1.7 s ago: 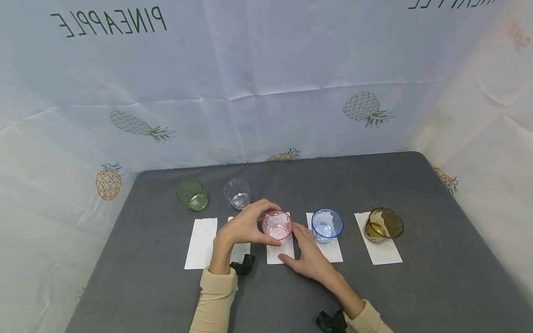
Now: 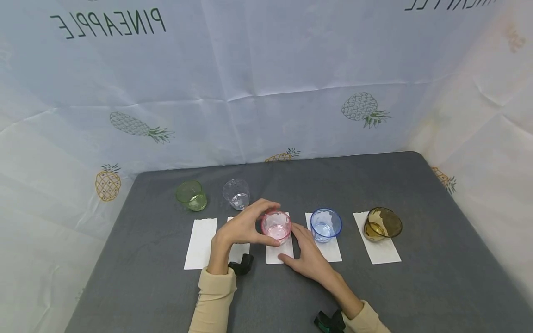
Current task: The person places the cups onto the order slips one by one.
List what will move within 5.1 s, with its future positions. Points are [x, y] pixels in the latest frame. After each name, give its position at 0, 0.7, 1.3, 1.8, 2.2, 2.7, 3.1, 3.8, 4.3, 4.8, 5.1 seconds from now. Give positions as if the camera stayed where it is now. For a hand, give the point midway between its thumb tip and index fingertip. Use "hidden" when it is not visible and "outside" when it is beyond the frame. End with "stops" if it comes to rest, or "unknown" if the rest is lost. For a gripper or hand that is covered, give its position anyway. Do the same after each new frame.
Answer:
left hand: [279, 227] [269, 219] [247, 203] [241, 193] [239, 191] [238, 191] stops
right hand: [283, 243] [283, 237] [272, 233] [254, 235] [239, 242] [234, 249] [238, 251] [241, 253] stops

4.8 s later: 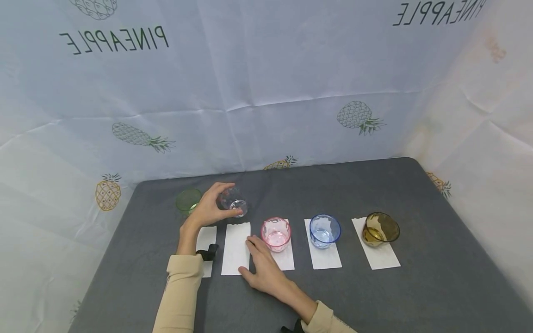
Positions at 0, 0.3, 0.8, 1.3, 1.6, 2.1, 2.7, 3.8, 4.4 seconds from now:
clear glass cup: [234, 202] [233, 203] [233, 208] [231, 220] [230, 226] [229, 230] [229, 233] stops
left hand: [236, 200] [236, 201] [234, 208] [232, 220] [232, 226] [231, 231] [230, 233] [232, 238] [233, 238]

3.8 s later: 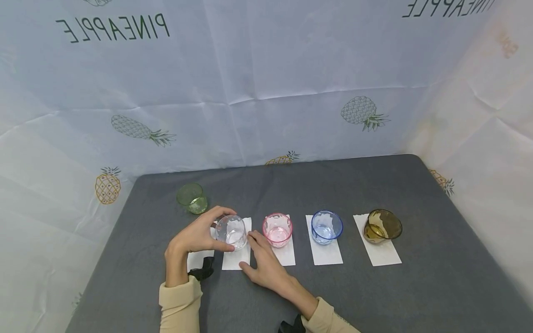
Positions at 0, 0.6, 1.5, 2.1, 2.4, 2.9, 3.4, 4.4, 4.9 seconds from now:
left hand: [234, 234] [235, 234] [236, 237] [237, 235] [235, 228] [221, 219] [199, 210] [187, 196] [187, 193]
right hand: [243, 252] [243, 252] [243, 252] [244, 249] [241, 246] [234, 247] [228, 249] [207, 253] [186, 259]

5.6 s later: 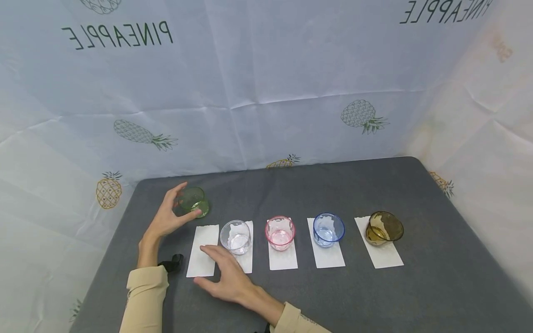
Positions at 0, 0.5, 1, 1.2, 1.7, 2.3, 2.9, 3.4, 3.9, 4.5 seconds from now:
green glass cup: [193, 202] [193, 202] [193, 202] [193, 202] [192, 203] [191, 203] [194, 208] [195, 226] [196, 236] [195, 240]
left hand: [189, 199] [188, 200] [188, 199] [188, 199] [189, 200] [187, 200] [191, 206] [193, 225] [194, 236] [194, 240]
right hand: [194, 266] [202, 266] [206, 265] stops

